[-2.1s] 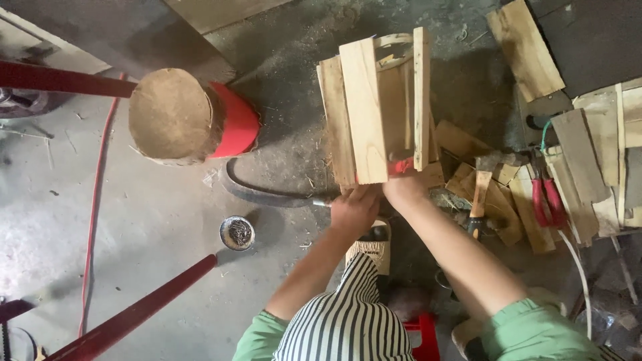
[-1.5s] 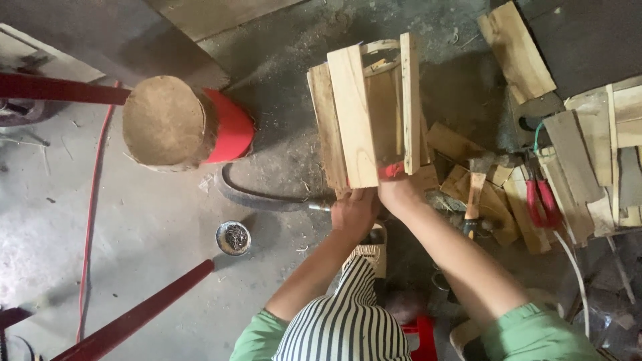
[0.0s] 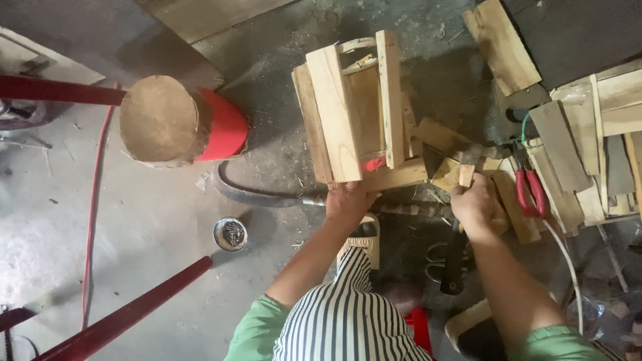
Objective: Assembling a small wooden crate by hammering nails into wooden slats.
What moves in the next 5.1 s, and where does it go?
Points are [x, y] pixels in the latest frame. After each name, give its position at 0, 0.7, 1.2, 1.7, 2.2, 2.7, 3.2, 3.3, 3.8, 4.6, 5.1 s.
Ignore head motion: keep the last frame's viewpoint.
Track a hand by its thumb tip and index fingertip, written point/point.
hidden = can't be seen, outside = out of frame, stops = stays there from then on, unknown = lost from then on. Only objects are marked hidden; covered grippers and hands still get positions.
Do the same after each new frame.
claw hammer with black grip: [460, 213] [460, 196] [460, 196] [460, 196] [462, 209] [462, 211] [466, 205] [450, 205] [464, 208] [446, 195] [449, 188]
left hand: [370, 198]/[357, 187] [372, 202]/[358, 194] [374, 201]/[361, 187] [373, 195]/[358, 198] [372, 198]/[356, 196] [366, 198]/[355, 198] [371, 197]/[358, 192] [371, 198]/[359, 192] [364, 194]/[358, 187] [370, 194]/[359, 201] [358, 195]/[357, 199]
right hand: [453, 191]/[465, 182] [392, 170]/[411, 153] [391, 165]/[402, 162] [401, 169]/[406, 164] [469, 183]/[476, 182] [454, 191]/[467, 186] [463, 209]/[469, 197] [455, 211]/[462, 196] [460, 187]/[467, 177] [427, 171]/[431, 164] [361, 172]/[369, 175]

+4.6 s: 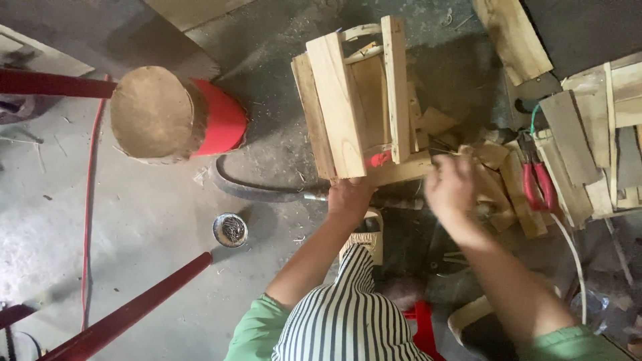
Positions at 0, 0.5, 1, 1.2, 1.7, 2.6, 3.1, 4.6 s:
claw hammer with black grip: [451, 193] [455, 185] [455, 185] [455, 185] [455, 185] [455, 185] [454, 194] [410, 220]
left hand: [372, 190]/[360, 197] [359, 192]/[358, 196] [360, 191]/[358, 195] [362, 199]/[362, 191] [355, 191]/[349, 190] [347, 166]/[329, 160] [347, 165]/[326, 158] [351, 166]/[332, 160]
right hand: [432, 167]/[436, 159] [363, 167]/[371, 171] [361, 168]/[368, 169] [362, 168]/[368, 168] [366, 170]/[371, 170] [394, 180]/[391, 167] [441, 187]/[464, 174] [402, 221]/[406, 211]

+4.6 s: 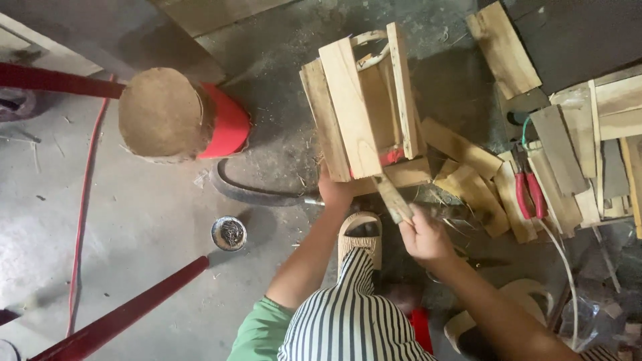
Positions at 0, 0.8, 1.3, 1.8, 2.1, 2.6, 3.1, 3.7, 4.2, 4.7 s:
claw hammer with black grip: [409, 221] [412, 209] [411, 206] [411, 208] [406, 206] [418, 207] [407, 210] [420, 216] [460, 203] [449, 186]
left hand: [353, 168]/[334, 162] [353, 165]/[335, 163] [353, 168]/[336, 166] [353, 169]/[337, 166] [353, 168]/[337, 165] [355, 167]/[337, 163] [354, 168]/[336, 162] [354, 173]/[334, 164] [352, 174]/[333, 164] [356, 181]/[333, 166]
right hand: [401, 222]/[405, 213] [399, 210]/[405, 199] [398, 209]/[404, 197] [397, 210]/[403, 197] [394, 211]/[399, 198] [406, 213]/[409, 203] [396, 207]/[400, 202] [418, 220]/[424, 212] [455, 184]/[465, 178] [422, 179]/[430, 166]

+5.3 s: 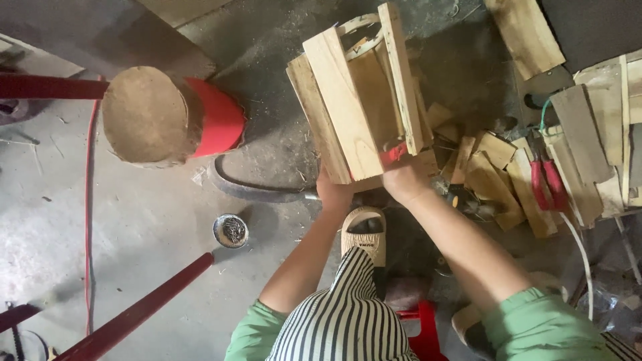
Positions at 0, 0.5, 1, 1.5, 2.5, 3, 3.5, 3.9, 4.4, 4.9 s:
claw hammer with black grip: [458, 175] [458, 175] [459, 183] [457, 179] [457, 179] [457, 179] [466, 184] [478, 219] [420, 211] [425, 210]
left hand: [360, 175]/[336, 161] [362, 174]/[338, 165] [358, 173]/[339, 166] [359, 175]/[340, 164] [354, 175]/[339, 170] [353, 178]/[339, 169] [363, 177]/[335, 168] [362, 174]/[336, 163] [361, 168]/[340, 162] [365, 165]/[348, 167]
right hand: [380, 167]/[384, 168] [382, 156]/[390, 159] [456, 179]/[457, 172] [369, 170]/[374, 173] [380, 160]/[377, 167] [440, 176]/[440, 176] [457, 178]/[471, 164] [474, 198]/[466, 211] [406, 207]/[413, 197] [412, 208]/[419, 195]

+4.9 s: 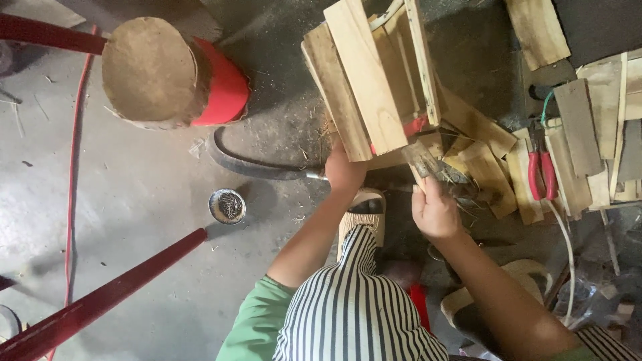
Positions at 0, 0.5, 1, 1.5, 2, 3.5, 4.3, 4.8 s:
claw hammer with black grip: [427, 193] [428, 192] [427, 190] [428, 188] [431, 196] [485, 137] stops
left hand: [374, 143]/[355, 145] [370, 144]/[353, 144] [369, 144]/[354, 146] [372, 143]/[354, 145] [372, 145]/[355, 147] [366, 153]/[344, 144] stops
right hand: [415, 190]/[422, 177] [417, 191]/[421, 178] [413, 191]/[419, 181] [411, 189]/[418, 179] [409, 188]/[415, 177] [388, 149]/[389, 148] [389, 139]/[393, 151] [391, 142]/[392, 143]

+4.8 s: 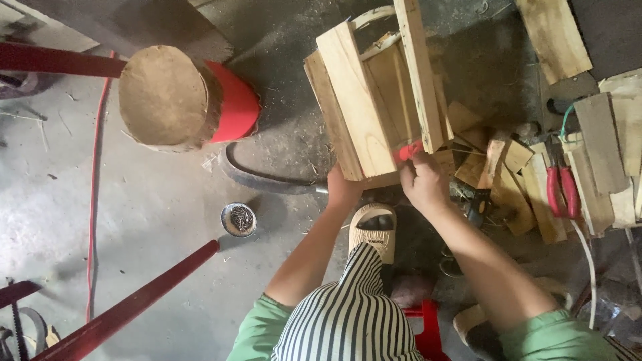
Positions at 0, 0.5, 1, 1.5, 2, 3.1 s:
left hand: [377, 175]/[355, 163] [375, 176]/[354, 163] [374, 173]/[356, 163] [372, 170]/[353, 159] [371, 180]/[341, 142] [327, 146]/[329, 140]
right hand: [401, 160]/[402, 161] [399, 164]/[403, 168] [399, 162]/[405, 166] [394, 160]/[404, 167] [464, 147]/[466, 138] [424, 138]/[435, 108]

